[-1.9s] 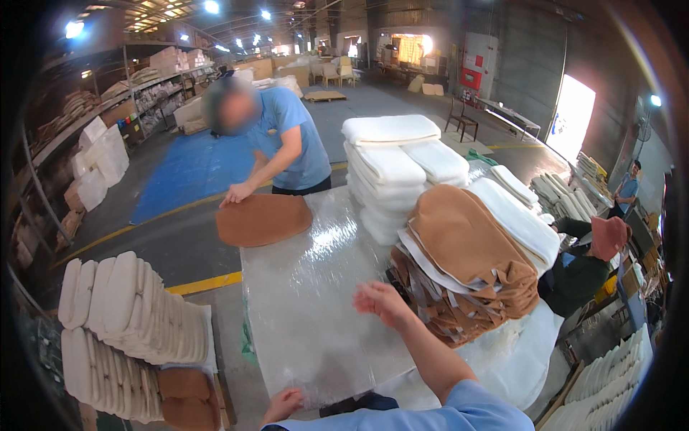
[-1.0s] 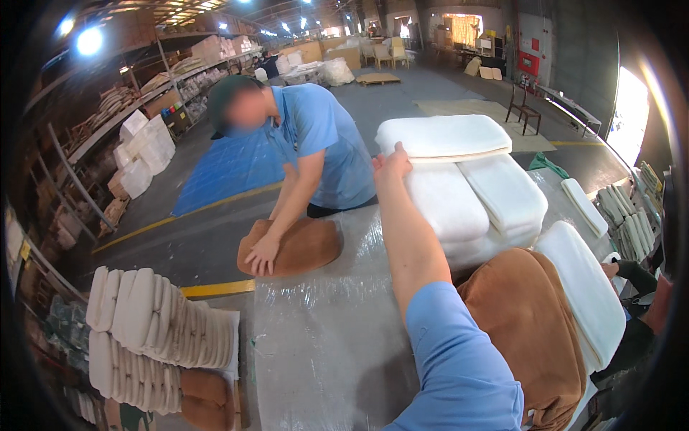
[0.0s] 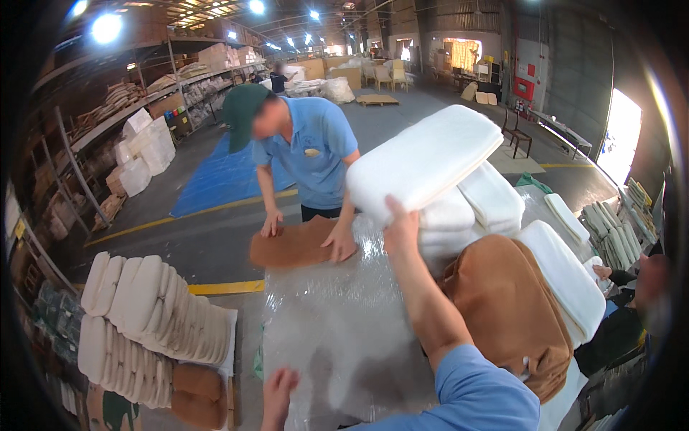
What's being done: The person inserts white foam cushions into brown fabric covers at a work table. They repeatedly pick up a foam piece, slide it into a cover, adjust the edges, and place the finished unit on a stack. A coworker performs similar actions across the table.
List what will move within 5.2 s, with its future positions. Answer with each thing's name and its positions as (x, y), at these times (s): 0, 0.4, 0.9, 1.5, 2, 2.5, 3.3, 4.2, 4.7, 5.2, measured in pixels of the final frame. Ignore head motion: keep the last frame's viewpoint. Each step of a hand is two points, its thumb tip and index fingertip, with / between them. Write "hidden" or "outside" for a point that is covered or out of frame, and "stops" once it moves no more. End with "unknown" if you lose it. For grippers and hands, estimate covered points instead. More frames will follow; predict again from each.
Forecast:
white foam cushion: (425, 162) (337, 314) (316, 400) (314, 395) (320, 398) (325, 400) (326, 402) (319, 388) (327, 389) (316, 393)
left hand: (287, 375)/(289, 370) (271, 332)/(283, 326) (257, 384)/(268, 383) (240, 372)/(252, 382) (242, 372)/(256, 381) (244, 367)/(256, 378) (242, 379)/(257, 387) (240, 360)/(250, 366) (307, 410)/(307, 385) (304, 416)/(300, 397)
right hand: (390, 198)/(400, 191) (291, 373)/(302, 356) outside/(321, 430) (385, 398)/(388, 396) (391, 372)/(383, 379) (391, 363)/(385, 372) (389, 374)/(389, 382) (389, 399)/(378, 402) (387, 402)/(380, 403) (516, 353)/(515, 343)

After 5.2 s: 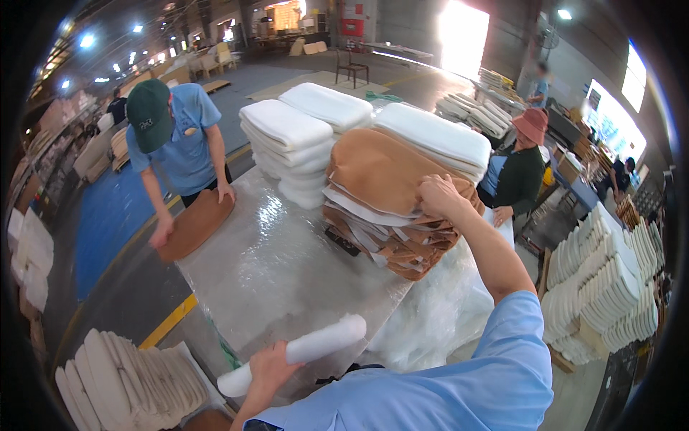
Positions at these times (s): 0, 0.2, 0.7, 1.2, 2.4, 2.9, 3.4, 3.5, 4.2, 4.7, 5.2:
brown fabric cover: (388, 170) (381, 167) (366, 162) (275, 253) (241, 265) (288, 264) (349, 316) (324, 300) (313, 307) (320, 318) (309, 340)
left hand: (302, 365)/(285, 350) (305, 367)/(289, 354) (308, 370)/(294, 357) (293, 362)/(271, 334) (193, 284)/(198, 258) (171, 311)/(187, 290) (258, 369)/(269, 353) (248, 370)/(255, 360) (245, 395)/(252, 379) (232, 391)/(236, 377) (242, 400)/(246, 391)
right hand: (423, 199)/(418, 194) (425, 156)/(421, 153) (361, 95)/(356, 100) (253, 174)/(262, 181) (294, 268)/(283, 253) (310, 231)/(307, 228) (251, 324)/(266, 327) (238, 352)/(245, 352) (262, 377)/(267, 377) (261, 370)/(266, 375) (242, 392)/(248, 393)

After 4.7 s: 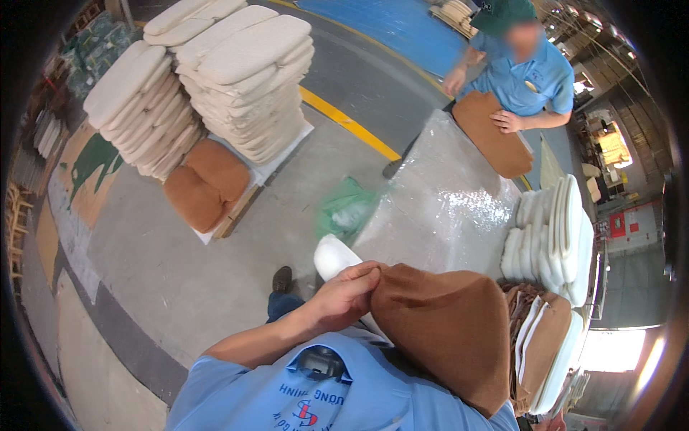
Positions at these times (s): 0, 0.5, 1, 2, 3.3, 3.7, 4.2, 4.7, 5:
brown fabric cover: (447, 329) (414, 321) (365, 290) (354, 298) (389, 305) (398, 329) (397, 346) (383, 341) (382, 330)
left hand: (372, 270)/(392, 273) (352, 277)/(364, 278) (310, 237)/(318, 240) (321, 262)/(334, 240) (322, 234)/(331, 232) (419, 241)/(424, 256) (412, 340)/(413, 353) (418, 353)/(422, 358) (415, 353)/(405, 348)
right hand: (405, 299)/(390, 298) (367, 278)/(362, 281) (331, 248)/(334, 249) (433, 366)/(428, 334) (394, 384)/(399, 372) (376, 381)/(381, 378) (366, 387)/(378, 389) (380, 350)/(389, 343) (381, 353)/(391, 358)

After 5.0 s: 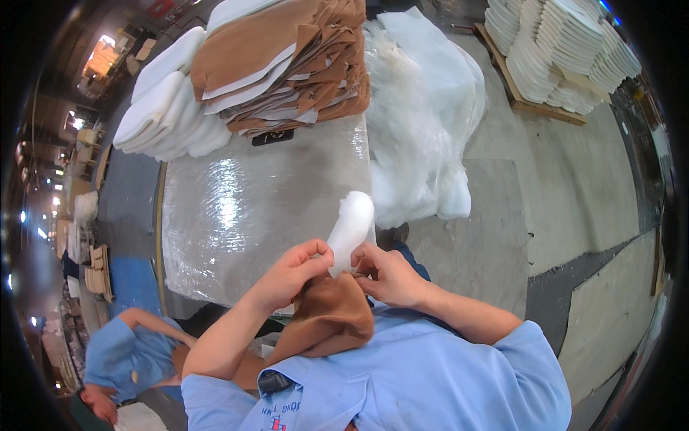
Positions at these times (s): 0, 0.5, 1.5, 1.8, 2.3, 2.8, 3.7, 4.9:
white foam cushion: (347, 237) (347, 237) (347, 237) (337, 224) (346, 224) (354, 240) (351, 290) (371, 255)
brown fabric cover: (326, 319) (321, 316) (321, 313) (320, 303) (325, 265) (327, 248) (355, 282) (355, 293)
left hand: (330, 261)/(332, 273) (351, 290)/(353, 286) (364, 276)/(353, 281) (351, 265)/(344, 256) (357, 226)/(355, 216) (356, 206)/(352, 217) (390, 218)/(380, 233) (334, 271)/(336, 278)
right hand: (356, 282)/(356, 265) (363, 298)/(349, 277) (363, 272)/(353, 276) (367, 264)/(367, 261) (364, 224)/(362, 222) (363, 204)/(361, 213) (390, 223)/(380, 234) (374, 232)/(370, 237)

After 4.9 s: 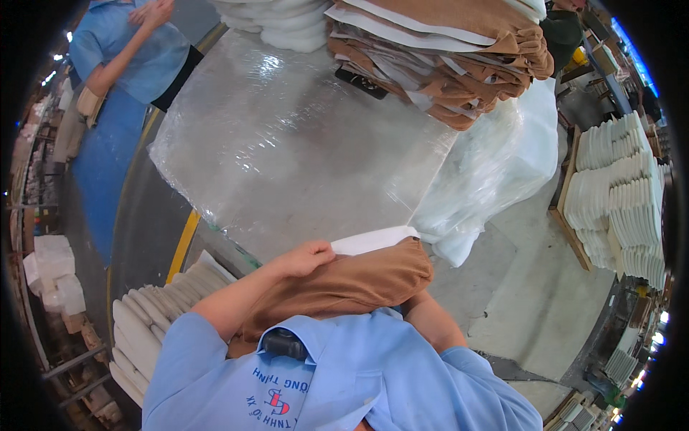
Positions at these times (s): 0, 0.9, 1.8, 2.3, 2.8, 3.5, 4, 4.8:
white foam cushion: (361, 244) (397, 234) (265, 272) (303, 101) (361, 150) (420, 208) (422, 216) (426, 217)
brown fabric cover: (339, 286) (339, 278) (321, 263) (361, 185) (364, 258) (365, 251) (386, 270) (391, 268)
left hand: (334, 254)/(329, 259) (338, 238)/(333, 240) (311, 281)/(303, 256) (327, 175)/(337, 159) (374, 243)/(371, 250) (378, 214)/(382, 218) (388, 214)/(387, 225) (406, 203)/(399, 215)
right hand: (393, 243)/(384, 243) (389, 243)/(382, 240) (300, 239)/(311, 233) (344, 183)/(338, 188) (399, 250)/(381, 241) (424, 228)/(411, 224) (424, 237)/(404, 238) (408, 245)/(391, 245)

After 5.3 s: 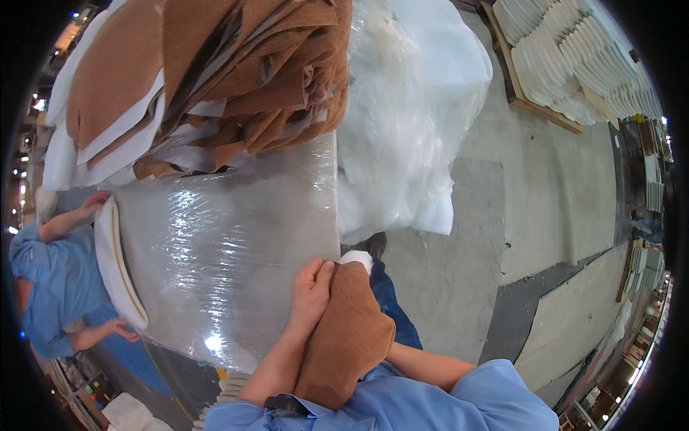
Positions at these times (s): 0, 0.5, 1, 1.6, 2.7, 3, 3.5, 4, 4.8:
white foam cushion: (356, 261) (346, 277) (345, 286) (362, 267) (391, 286) (390, 289) hidden hidden hidden
brown fabric cover: (344, 336) (361, 347) (362, 351) (369, 350) (378, 353) (380, 356) (383, 356) (387, 358) (386, 339)
left hand: (331, 263)/(333, 273) (348, 288)/(340, 290) (355, 299)/(346, 300) (356, 277)/(358, 276) (383, 280)/(375, 289) (382, 281)/(375, 289) (383, 283)/(374, 294) (378, 285)/(371, 296) (373, 292)/(364, 301)
right hand: (352, 296)/(342, 302) (362, 260)/(355, 267) (369, 275)/(368, 278) (381, 274)/(379, 272) (395, 288)/(398, 292) (391, 291)/(392, 295) (386, 286)/(391, 290) (378, 304)/(374, 302) (379, 286)/(370, 294)

